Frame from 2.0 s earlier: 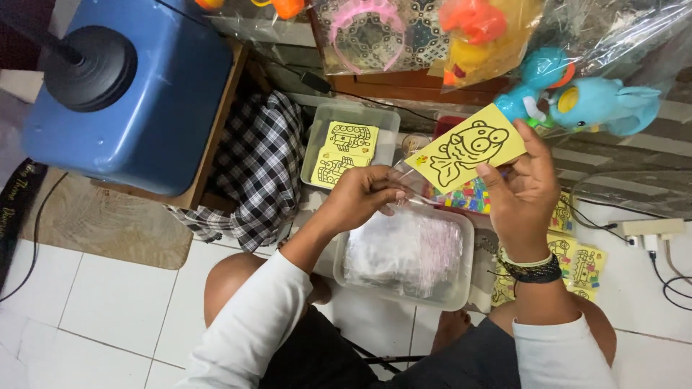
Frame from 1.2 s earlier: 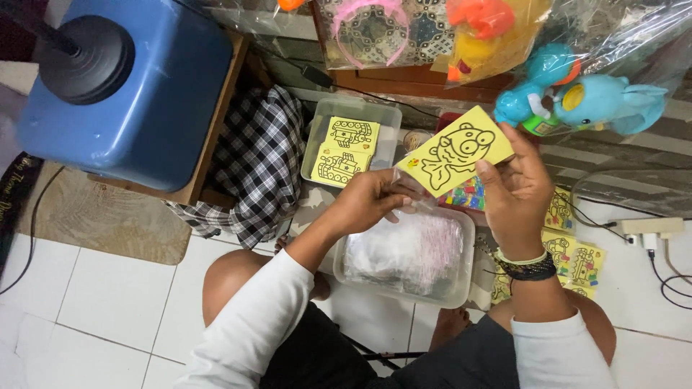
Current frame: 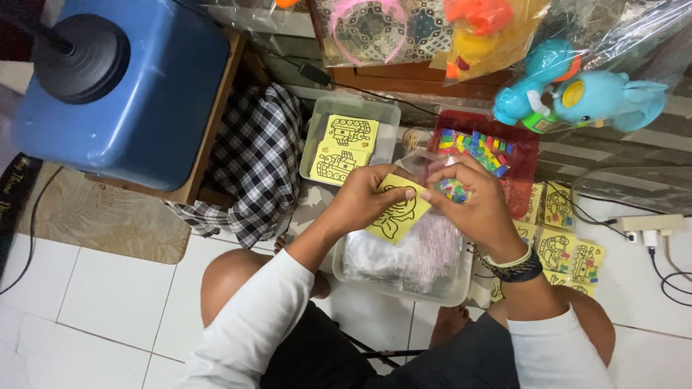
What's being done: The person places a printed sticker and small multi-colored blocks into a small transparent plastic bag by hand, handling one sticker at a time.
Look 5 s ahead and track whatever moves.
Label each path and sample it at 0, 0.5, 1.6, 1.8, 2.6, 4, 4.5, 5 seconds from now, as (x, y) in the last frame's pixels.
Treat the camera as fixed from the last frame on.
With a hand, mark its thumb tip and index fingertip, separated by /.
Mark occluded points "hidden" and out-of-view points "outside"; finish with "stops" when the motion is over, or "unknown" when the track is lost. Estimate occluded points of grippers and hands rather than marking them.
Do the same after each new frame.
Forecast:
yellow fish sticker: (396, 207) (410, 198) (389, 170) (396, 174) (416, 187) (377, 135) (358, 131) (348, 126)
small transparent plastic bag: (402, 197) (414, 185) (396, 153) (402, 159) (425, 175) (376, 120) (359, 113) (349, 107)
packet of small multi-colored blocks: hidden hidden (482, 163) (489, 166) (469, 149) (375, 140) (358, 133) (346, 130)
left hand: (411, 195)/(415, 184) (401, 199)/(402, 188) (379, 166)/(374, 165) (386, 171)/(367, 175) (402, 188)/(398, 184) (373, 140)/(368, 130) (348, 135)/(351, 120) (336, 130)/(339, 115)
right hand: (419, 196)/(428, 182) (449, 177)/(457, 176) (487, 160)/(488, 155) (507, 172)/(509, 160) (489, 139)/(485, 134) (461, 142)/(465, 132) (429, 142)/(439, 142) (435, 136)/(432, 135)

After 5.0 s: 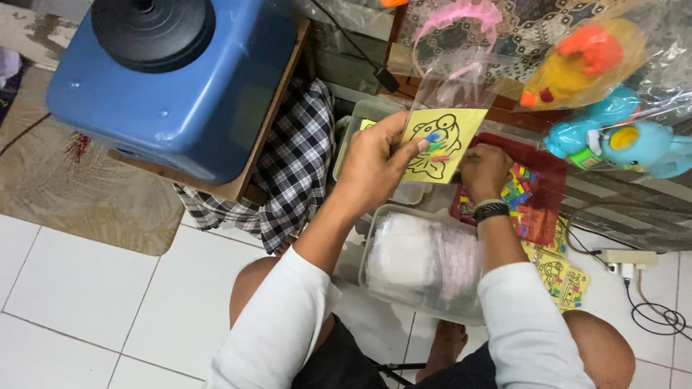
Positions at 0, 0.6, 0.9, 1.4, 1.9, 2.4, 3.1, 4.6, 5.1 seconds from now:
yellow fish sticker: (439, 144) (477, 187) (490, 209) (485, 212) (481, 212) (491, 207) (490, 209) (465, 197) (466, 199)
small transparent plastic bag: (446, 124) (487, 177) (497, 198) (493, 203) (490, 199) (496, 199) (496, 184) (469, 191) (466, 197)
packet of small multi-colored blocks: (436, 147) (475, 189) (490, 211) (486, 214) (482, 215) (481, 218) (480, 221) (459, 210) (458, 209)
thin wooden stick: hidden (601, 176) (570, 183) (522, 192) hidden hidden hidden hidden hidden
left hand: (425, 145)/(431, 130) (464, 186)/(463, 178) (479, 207)/(472, 204) (474, 212)/(478, 202) (473, 211)/(474, 205) (484, 199)/(486, 196) (471, 173)/(476, 127) (465, 185)/(476, 170) (465, 179)/(463, 174)
right hand: (467, 157)/(464, 155) (612, 176)/(658, 173) (586, 181)/(609, 178) (525, 194)/(532, 181) (530, 206)/(551, 172) (523, 210)/(528, 205) (529, 180)/(518, 201) (497, 192)/(500, 178) (489, 190)/(494, 193)

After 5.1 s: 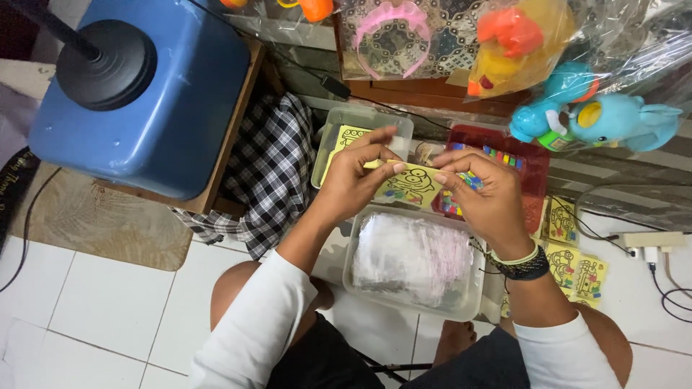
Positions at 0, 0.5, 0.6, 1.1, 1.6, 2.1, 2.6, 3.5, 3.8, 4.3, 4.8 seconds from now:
yellow fish sticker: (412, 186) (417, 179) (416, 177) (443, 173) (648, 234) (621, 306) (565, 304) (602, 318) hidden hidden hidden
small transparent plastic bag: (412, 184) (417, 179) (416, 177) (443, 173) (648, 234) (621, 306) (565, 304) (602, 318) hidden hidden hidden
packet of small multi-colored blocks: (403, 196) (407, 201) (408, 200) (437, 198) (634, 260) (617, 324) (561, 319) (600, 334) hidden hidden hidden
left hand: (404, 166)/(404, 161) (396, 165)/(395, 162) (395, 162)/(392, 161) (411, 164)/(407, 160) (390, 254)/(398, 234) (381, 281)/(388, 251) (374, 290)/(387, 251) (379, 258)/(380, 241) (382, 257)/(384, 244) (383, 261)/(386, 243) (383, 271)/(396, 235)
right hand: (430, 174)/(436, 176) (440, 174)/(448, 149) (442, 177)/(448, 154) (469, 169)/(477, 160) (686, 245)/outside (642, 311)/(647, 304) (581, 308)/(585, 305) (616, 333)/(619, 329) (638, 271)/(636, 251) (421, 260)/(425, 263) (420, 270)/(418, 244)

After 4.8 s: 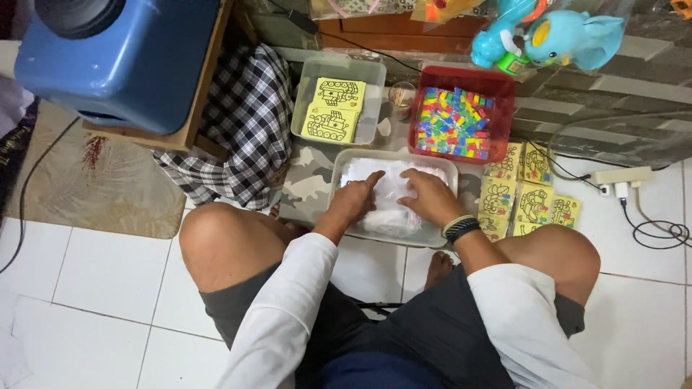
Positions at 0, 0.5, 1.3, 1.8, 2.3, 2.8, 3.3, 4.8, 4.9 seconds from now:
small transparent plastic bag: (390, 189) (396, 187) (386, 118) (400, 126) (387, 109) (371, 93) (309, 36) (375, 87) (385, 87)
yellow tank sticker: (329, 125) (329, 125) (329, 125) (329, 125) (329, 125) (329, 125) hidden (461, 67) (472, 62)
left hand: (371, 210)/(382, 175) (393, 183)/(396, 179) (376, 125)/(372, 119) (385, 138)/(404, 120) (384, 140)/(380, 117) (363, 111)/(360, 98) (306, 69)/(298, 55) (358, 95)/(355, 83) (368, 105)/(367, 93)
right hand: (405, 204)/(403, 180) (403, 170)/(399, 167) (385, 126)/(388, 115) (403, 114)/(400, 108) (397, 118)/(393, 109) (396, 103)/(393, 105) (338, 121)/(345, 105) (471, 78)/(488, 54) (485, 72)/(495, 58)

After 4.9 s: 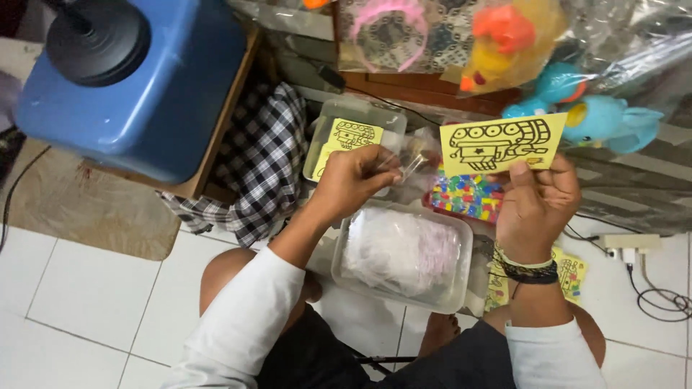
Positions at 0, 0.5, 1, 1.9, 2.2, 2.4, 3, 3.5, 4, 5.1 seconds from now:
small transparent plastic bag: (415, 166) (409, 182) (408, 193) (412, 196) (411, 198) (408, 203) (395, 204) (406, 200) (416, 206) (411, 168)
yellow tank sticker: (502, 145) (462, 151) (455, 159) (456, 159) (452, 165) (442, 172) (389, 213) (402, 209) (409, 215) (402, 181)
packet of small multi-colored blocks: hidden hidden hidden hidden hidden hidden hidden hidden (465, 179) (490, 163)
left hand: (396, 181)/(395, 169) (402, 188)/(403, 173) (403, 195)/(403, 183) (408, 195)/(411, 185) (408, 197)/(411, 186) (406, 199)/(406, 191) (407, 194)/(409, 181) (397, 211)/(405, 194) (401, 217)/(410, 201) (390, 184)/(394, 173)
right hand: (521, 167)/(533, 156) (492, 167)/(499, 160) (489, 167)/(495, 147) (491, 165)/(498, 142) (485, 168)/(490, 144) (480, 168)/(478, 151) (409, 215)/(414, 193) (432, 199)/(434, 173) (441, 182)/(461, 153) (506, 167)/(508, 156)

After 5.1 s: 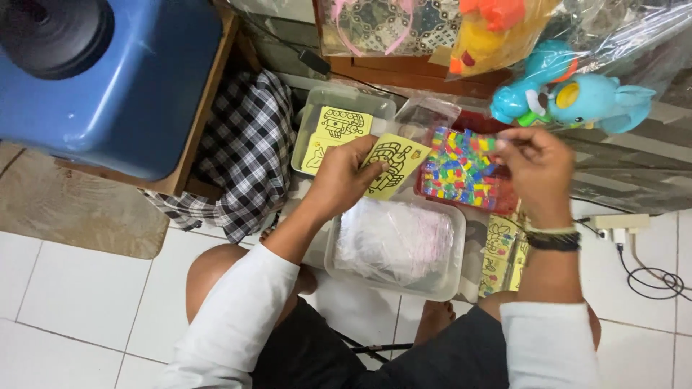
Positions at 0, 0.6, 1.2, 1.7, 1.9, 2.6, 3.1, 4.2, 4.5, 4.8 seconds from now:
small transparent plastic bag: (402, 151) (409, 161) (410, 167) (414, 165) (392, 122) (355, 103) (343, 104) (405, 144) (408, 153) (400, 156)
yellow tank sticker: (393, 165) (400, 171) (403, 175) (408, 175) (385, 137) (348, 120) (338, 122) (397, 154) (401, 157) (395, 161)
packet of small multi-colored blocks: (483, 144) (452, 162) (439, 164) (407, 181) (381, 147) (353, 133) (344, 135) (394, 165) (399, 169) (395, 172)
thin wooden stick: hidden hidden hidden hidden hidden hidden hidden (455, 160) (458, 139) (444, 143)
left hand: (380, 169)/(384, 157) (387, 177)/(398, 159) (396, 182)/(407, 164) (396, 183)/(404, 166) (368, 148)/(373, 125) (342, 132)/(343, 106) (328, 131)/(332, 106) (379, 160)/(385, 144) (386, 164)/(391, 151) (388, 168)/(392, 152)
right hand: (500, 148)/(502, 137) (462, 150)/(448, 145) (445, 150)/(448, 148) (469, 149)/(469, 138) (501, 126)/(506, 119) (409, 137)/(426, 124) (415, 143)/(433, 123) (456, 170)/(462, 162) (460, 146)/(466, 138) (449, 151)/(448, 141)

